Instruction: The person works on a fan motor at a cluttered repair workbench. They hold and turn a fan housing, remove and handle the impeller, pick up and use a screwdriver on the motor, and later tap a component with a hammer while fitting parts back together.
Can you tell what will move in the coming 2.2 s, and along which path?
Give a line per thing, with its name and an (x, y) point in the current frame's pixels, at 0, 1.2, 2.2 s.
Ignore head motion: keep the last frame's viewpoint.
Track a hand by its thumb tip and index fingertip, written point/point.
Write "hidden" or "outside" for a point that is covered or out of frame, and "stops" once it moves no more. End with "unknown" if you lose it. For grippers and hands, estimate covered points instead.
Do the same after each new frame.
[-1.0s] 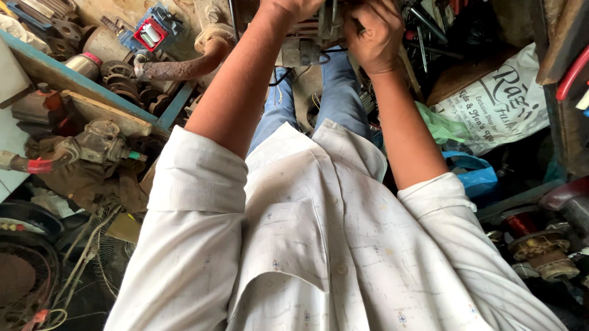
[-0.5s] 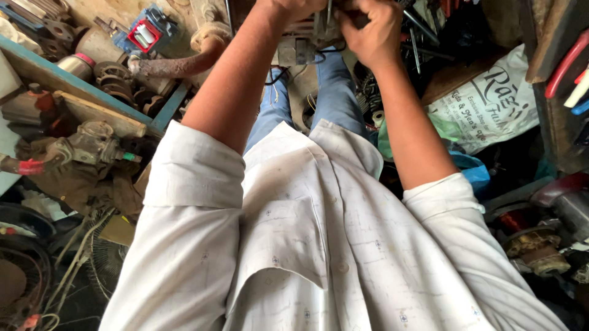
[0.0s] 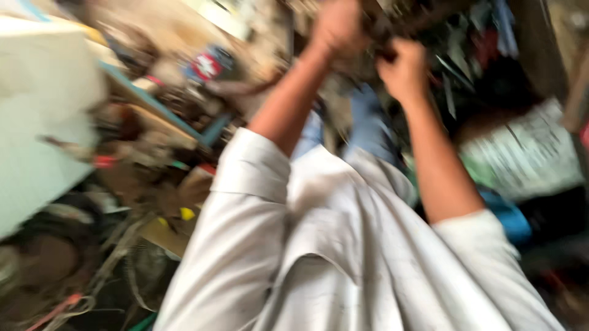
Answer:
metal-shaft screwdriver: hidden (370, 33) (358, 34)
left hand: (374, 38)/(357, 20) (374, 19)/(380, 11) (375, 13)/(380, 6)
right hand: (372, 52)/(381, 47) (372, 41)/(378, 33) (554, 57)/outside

